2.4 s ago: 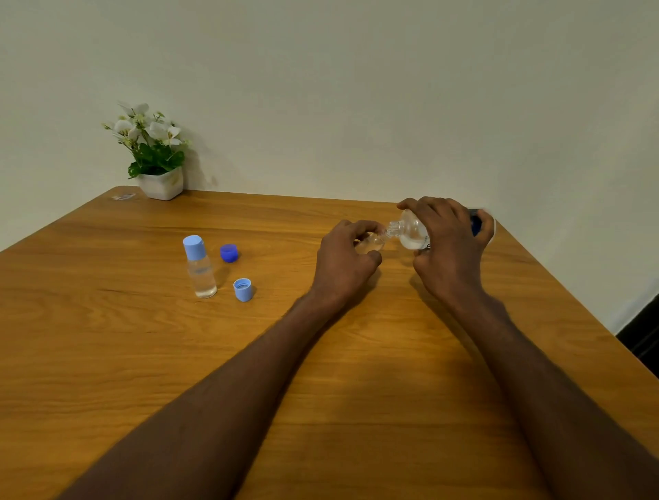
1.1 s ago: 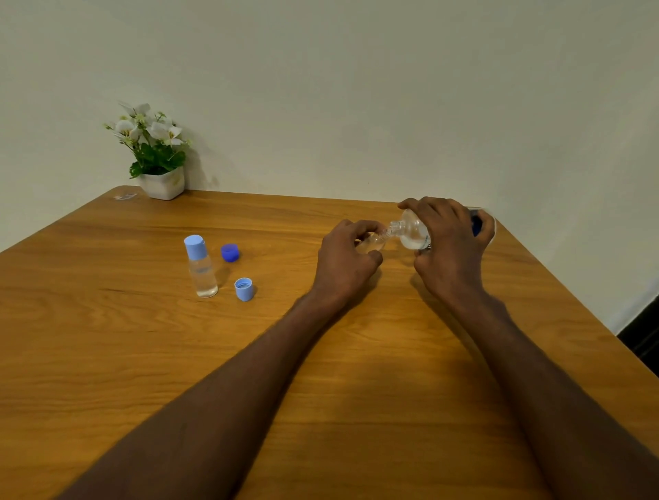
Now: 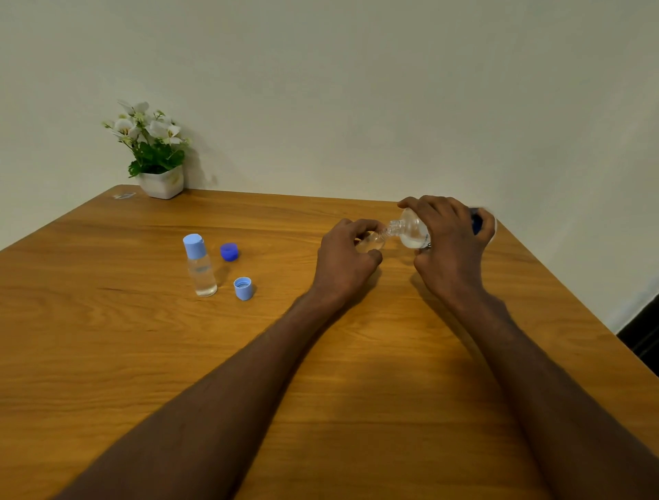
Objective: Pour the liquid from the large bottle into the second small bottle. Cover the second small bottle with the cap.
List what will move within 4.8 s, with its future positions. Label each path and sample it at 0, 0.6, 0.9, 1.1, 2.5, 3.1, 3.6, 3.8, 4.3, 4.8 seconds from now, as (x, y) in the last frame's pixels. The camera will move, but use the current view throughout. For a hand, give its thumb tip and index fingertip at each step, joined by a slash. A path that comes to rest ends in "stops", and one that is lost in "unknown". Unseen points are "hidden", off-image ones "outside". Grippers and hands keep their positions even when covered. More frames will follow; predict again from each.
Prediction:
large clear bottle with blue label: (443, 227) (443, 228) (442, 227) (442, 227) (443, 227) (443, 227) (437, 228) (431, 226) (427, 229) (423, 230)
left hand: (378, 253)/(379, 224) (378, 252)/(379, 223) (378, 252)/(379, 224) (378, 252)/(379, 224) (378, 252)/(379, 224) (378, 252)/(379, 223) (380, 248)/(377, 219) (379, 245)/(375, 219) (377, 240)/(369, 214) (372, 241)/(367, 216)
right hand: (422, 255)/(406, 204) (422, 256)/(405, 204) (422, 257)/(404, 204) (422, 256)/(405, 203) (422, 255)/(406, 203) (421, 255)/(406, 203) (412, 251)/(412, 195) (397, 240)/(427, 189) (409, 214)/(452, 181) (405, 208)/(459, 177)

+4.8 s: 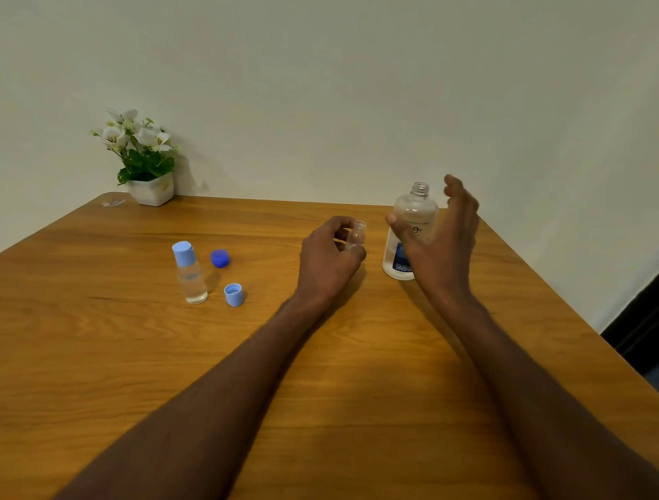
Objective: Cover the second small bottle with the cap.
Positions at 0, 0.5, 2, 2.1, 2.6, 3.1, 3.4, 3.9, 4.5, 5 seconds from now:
small clear bottle: (354, 242) (317, 234) (300, 243) (305, 243) (307, 250) (312, 250) stops
light blue cap: (234, 295) (234, 295) (328, 215) (330, 214) (319, 222) (319, 224) (323, 225) (324, 228) stops
left hand: (361, 245)/(356, 220) (324, 233)/(318, 209) (307, 232)/(303, 216) (312, 236)/(307, 217) (313, 238)/(307, 221) (314, 246)/(315, 223) (314, 252)/(317, 226) (316, 255)/(314, 228) (315, 255)/(317, 229) (314, 255)/(319, 230)
right hand: (392, 212)/(445, 181) (384, 217)/(388, 209) (322, 219)/(332, 199) (328, 219)/(329, 203) (323, 226)/(320, 204) (323, 224)/(321, 202) (321, 224)/(324, 207) (323, 227)/(320, 208) stops

